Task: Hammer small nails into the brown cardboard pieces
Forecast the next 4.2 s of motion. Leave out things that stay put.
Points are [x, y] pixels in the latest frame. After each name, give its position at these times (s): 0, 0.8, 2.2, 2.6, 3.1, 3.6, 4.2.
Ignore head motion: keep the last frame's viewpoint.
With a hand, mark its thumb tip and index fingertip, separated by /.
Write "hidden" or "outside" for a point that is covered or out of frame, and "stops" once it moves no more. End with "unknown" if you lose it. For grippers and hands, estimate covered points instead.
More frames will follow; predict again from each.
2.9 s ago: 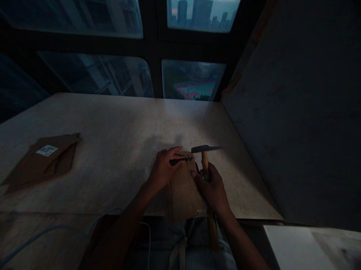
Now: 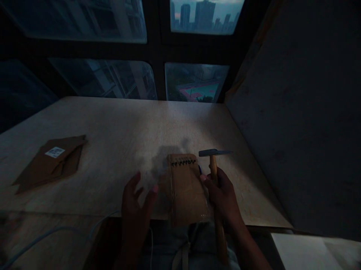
hammer with wooden handle: [215, 184] [234, 199] [257, 216] [260, 222] [254, 201] [245, 197] [245, 202]
brown cardboard piece with orange plastic-covered back: [188, 189] [183, 187] [234, 162] stops
small black nails: [184, 163] [179, 160] [229, 145] [230, 149] stops
left hand: [155, 185]/[141, 175] [178, 215]/[177, 218] [243, 174]/[233, 179] [238, 182]/[229, 181] [262, 221]/[248, 215] [267, 229]/[253, 221] [264, 230]/[253, 226]
right hand: [203, 175]/[206, 176] [228, 193]/[224, 184] [259, 221]/[245, 209] [261, 227]/[248, 215] [248, 182]/[245, 189] [238, 179]/[236, 184] [277, 224]/[263, 212]

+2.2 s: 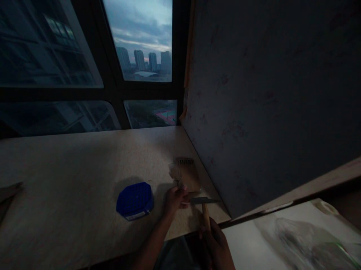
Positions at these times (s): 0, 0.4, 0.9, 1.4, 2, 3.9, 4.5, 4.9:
hammer with wooden handle: [207, 221] [209, 226] [199, 207] [196, 206] [196, 211] stops
left hand: [189, 184]/[186, 192] [184, 193]/[183, 194] [200, 223]/[199, 222] [205, 229]/[205, 227] [207, 231]/[205, 233] outside outside [159, 259]/[169, 253]
right hand: [203, 224]/[198, 217] [203, 230]/[200, 223] [191, 190]/[193, 198] [187, 191]/[188, 195] [206, 220]/[205, 214] unknown

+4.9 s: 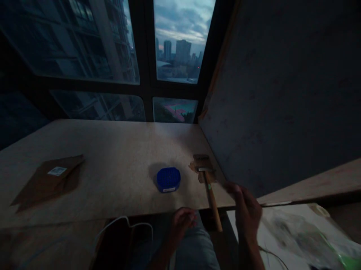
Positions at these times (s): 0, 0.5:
left hand: [192, 212]/[193, 213] [202, 173]/[199, 168]
right hand: [230, 189]/[227, 187] [210, 197]/[213, 190]

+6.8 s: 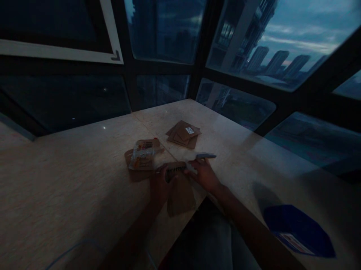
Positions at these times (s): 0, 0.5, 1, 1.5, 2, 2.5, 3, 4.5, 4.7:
right hand: [189, 170]/[188, 165] [181, 172]/[178, 174] [180, 171]/[179, 168] [180, 171]/[178, 166] [184, 170]/[182, 171] unknown

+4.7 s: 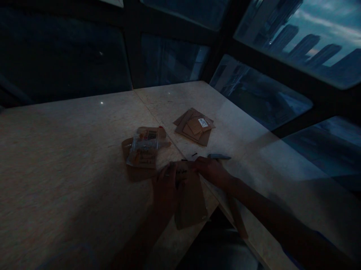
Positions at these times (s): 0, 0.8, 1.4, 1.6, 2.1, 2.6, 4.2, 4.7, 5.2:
brown cardboard piece with orange plastic-covered back: [190, 195] [190, 195] [190, 195] [190, 195] [190, 195] [190, 195] [190, 195] [212, 192] [224, 220]
small black nails: [183, 171] hidden hidden hidden [183, 157] [185, 156] [185, 156] hidden hidden
left hand: [184, 178]/[177, 164] [183, 179]/[177, 163] [182, 180]/[176, 165] [183, 179]/[175, 164] [183, 180]/[175, 164] [181, 180]/[175, 164] [179, 174]/[177, 164] [190, 175]/[197, 181] [203, 183]/[212, 180]
right hand: [195, 169]/[191, 171] [180, 179]/[177, 172] [184, 173]/[176, 161] [184, 173]/[179, 171] [191, 158]/[186, 159] [177, 171]/[174, 167] [199, 180]/[200, 173] [186, 212]/[176, 198] [247, 244]/[251, 232]

